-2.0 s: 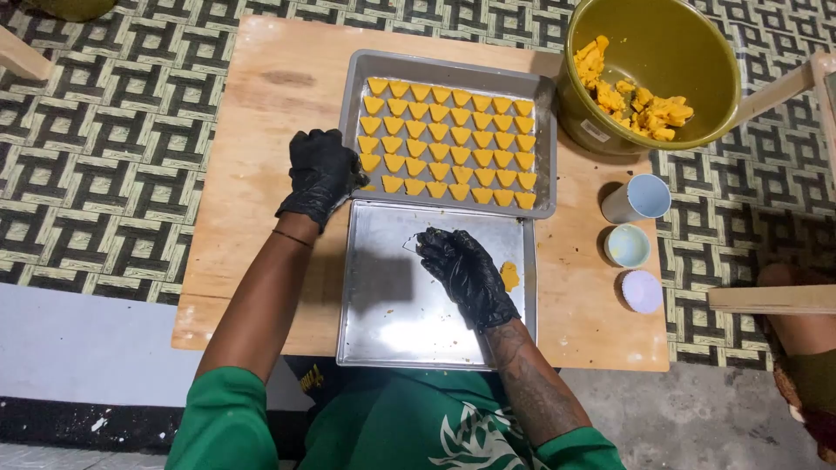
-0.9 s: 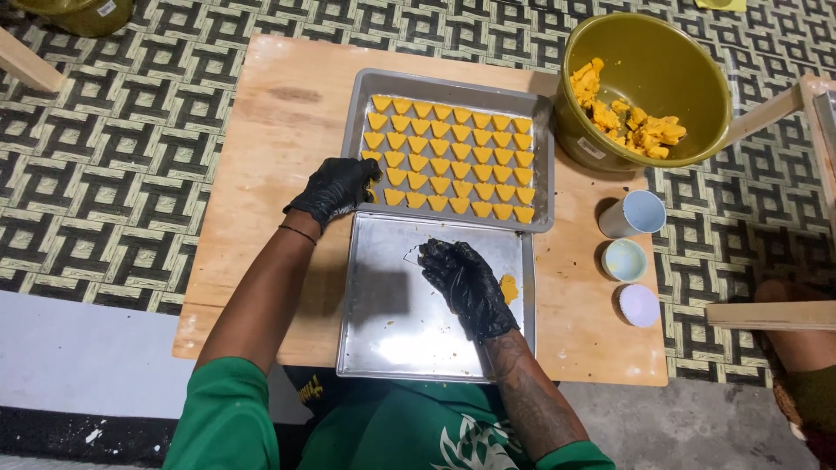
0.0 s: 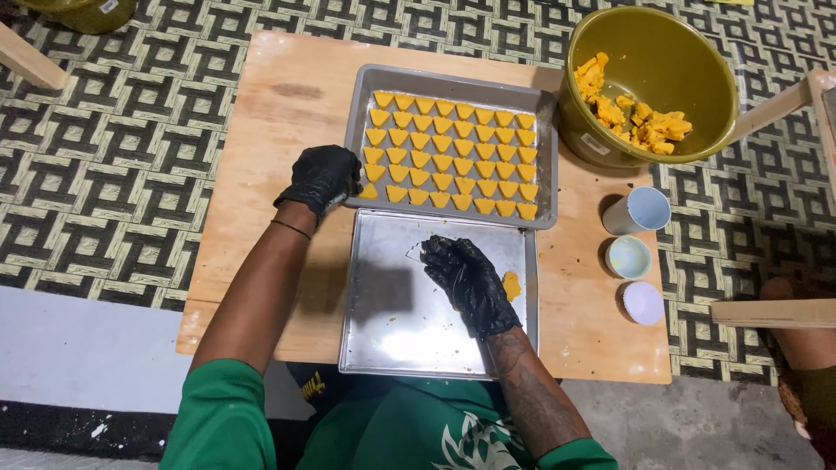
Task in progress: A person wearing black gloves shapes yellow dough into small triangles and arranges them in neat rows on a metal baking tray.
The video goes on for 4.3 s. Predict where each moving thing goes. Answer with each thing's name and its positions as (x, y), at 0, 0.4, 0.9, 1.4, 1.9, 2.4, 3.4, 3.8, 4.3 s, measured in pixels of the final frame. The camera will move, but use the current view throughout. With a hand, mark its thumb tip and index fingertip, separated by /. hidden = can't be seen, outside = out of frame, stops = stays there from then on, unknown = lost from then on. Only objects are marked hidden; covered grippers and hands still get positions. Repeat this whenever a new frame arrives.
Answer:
left hand: (352, 184)/(354, 178) (356, 190)/(353, 174) (343, 171)/(345, 171) (368, 177)/(361, 174) (354, 170)/(351, 175) (388, 176)/(368, 172) (368, 182)/(375, 177) (374, 187)/(373, 185) (410, 274)/(424, 232)
right hand: (462, 242)/(441, 238) (462, 241)/(440, 238) (461, 240)/(439, 237) (461, 241)/(439, 238) (461, 241)/(440, 238) (463, 241)/(440, 238) (472, 240)/(448, 235) (512, 246)/(501, 228) (456, 325)/(448, 274)

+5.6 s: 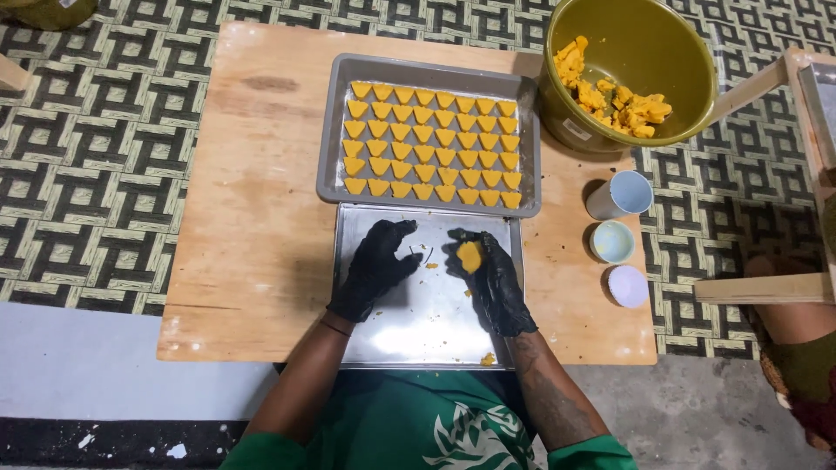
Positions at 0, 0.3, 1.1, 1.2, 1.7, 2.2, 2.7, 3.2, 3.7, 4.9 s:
small metal triangle cutter: (421, 255) (420, 253) (424, 246) (426, 245) (429, 238) (431, 239) (429, 243) (431, 242) stops
lump of yellow dough: (469, 256) (488, 256) (468, 254) (468, 257) (472, 269) (470, 273) (460, 253) (441, 237) (440, 237) (479, 240)
left hand: (422, 263)/(417, 231) (423, 266)/(422, 237) (434, 263)/(429, 229) (433, 259)/(429, 231) (431, 258)/(424, 221) (441, 251)/(433, 219) (436, 255)/(434, 223) (434, 260)/(429, 236) (432, 258)/(432, 230) (429, 252)/(434, 236)
right hand: (485, 231)/(460, 225) (496, 240)/(474, 231) (492, 245)/(467, 229) (485, 248)/(469, 229) (483, 245)/(464, 236) (467, 244)/(458, 239) (459, 244)/(458, 235) (436, 237)/(437, 226) (432, 231)/(431, 222) (468, 226)/(470, 216)

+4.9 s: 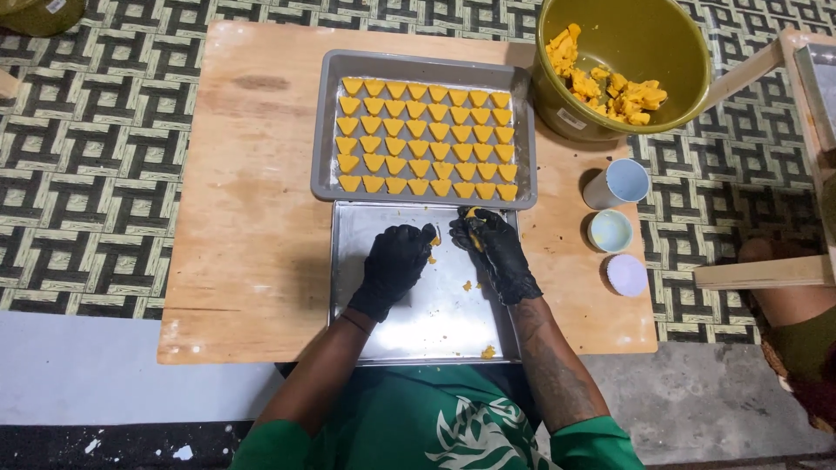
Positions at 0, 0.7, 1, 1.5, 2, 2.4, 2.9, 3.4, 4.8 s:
lump of yellow dough: (474, 232) (446, 225) (446, 226) (480, 232) (466, 231) (456, 230) (474, 231) (455, 229) (459, 246)
left hand: (425, 246)/(430, 230) (422, 233)/(413, 247) (425, 234)/(416, 233) (426, 245)/(440, 225) (433, 241)/(429, 225) (424, 246)/(427, 234) (432, 246)/(442, 213) (434, 245)/(430, 234) (445, 257)/(445, 224)
right hand: (463, 218)/(466, 208) (435, 226)/(432, 220) (430, 223)/(431, 219) (481, 209)/(472, 214) (443, 233)/(452, 229) (441, 233)/(443, 225) (466, 213)/(467, 209) (455, 218)/(456, 210) (461, 233)/(458, 230)

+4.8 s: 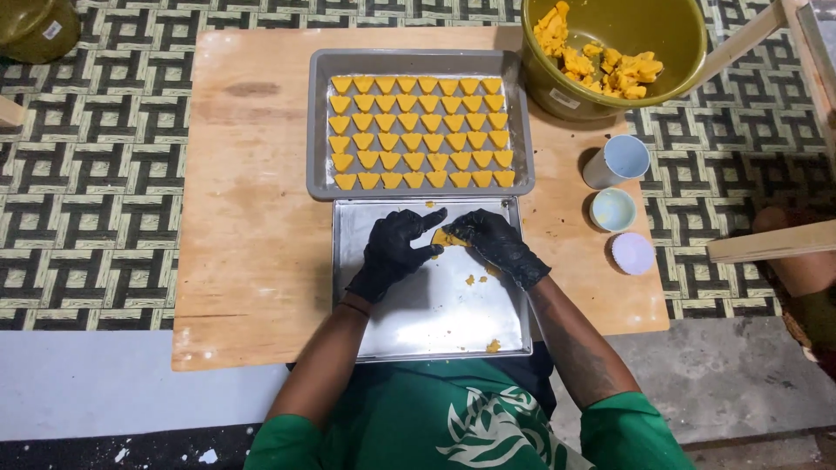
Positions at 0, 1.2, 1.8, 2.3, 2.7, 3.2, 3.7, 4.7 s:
left hand: (443, 251)/(441, 218) (437, 250)/(425, 238) (440, 238)/(436, 228) (445, 224)/(434, 219) (448, 223)/(433, 228) (452, 235)/(435, 228) (445, 245)/(428, 234) (445, 227)/(423, 230)
right hand: (457, 226)/(454, 223) (450, 244)/(451, 225) (453, 224)/(451, 212) (464, 228)/(461, 218) stops

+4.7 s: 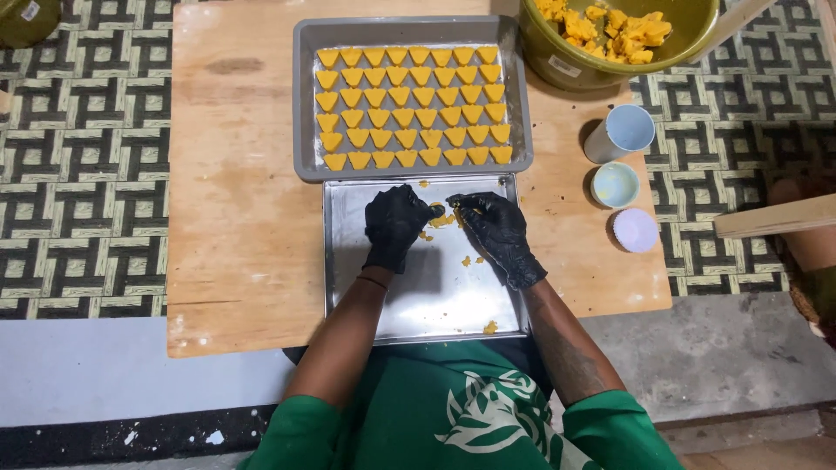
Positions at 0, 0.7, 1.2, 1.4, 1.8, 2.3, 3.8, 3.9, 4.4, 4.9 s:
left hand: (439, 208)/(416, 211) (437, 193)/(413, 206) (408, 202)/(407, 193) (408, 203)/(408, 193) (406, 211)/(406, 198) (408, 211)/(408, 196) (425, 222)/(420, 198) (423, 221)/(419, 199) (413, 212)/(409, 209) (405, 209)/(401, 208)
right hand: (459, 208)/(457, 200) (453, 214)/(453, 198) (419, 241)/(425, 195) (413, 247)/(420, 196) (408, 248)/(414, 196) (419, 244)/(431, 189) (437, 212)/(439, 196) (436, 213)/(435, 191) (428, 221)/(437, 216) (403, 247)/(407, 191)

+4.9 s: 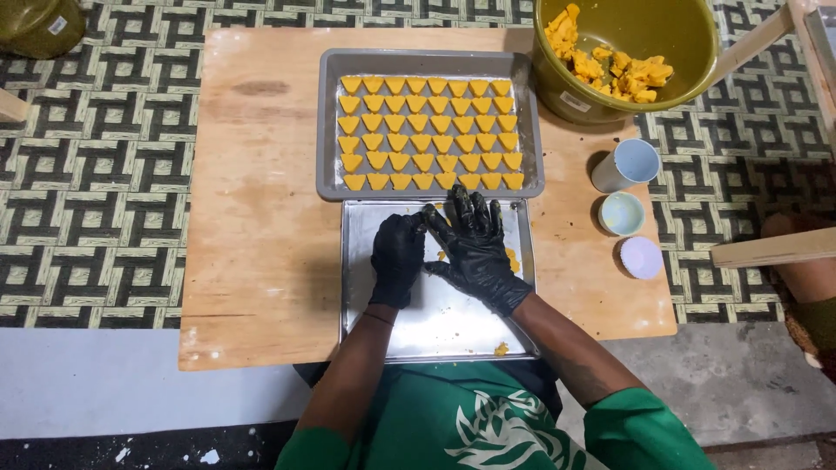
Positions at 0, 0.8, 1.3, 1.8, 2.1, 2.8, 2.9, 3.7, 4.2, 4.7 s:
left hand: (421, 228)/(417, 227) (416, 231)/(414, 226) (415, 229)/(413, 227) (414, 228)/(413, 225) (413, 229)/(410, 227) (412, 229)/(410, 225) (412, 227)/(411, 227) (431, 244)/(426, 225) stops
right hand: (420, 265)/(426, 211) (424, 259)/(429, 210) (438, 251)/(440, 204) (448, 238)/(437, 213) (426, 274)/(423, 220) (422, 279)/(419, 221) (423, 269)/(424, 213) (447, 237)/(443, 210) (435, 245)/(444, 207) (451, 223)/(457, 227)

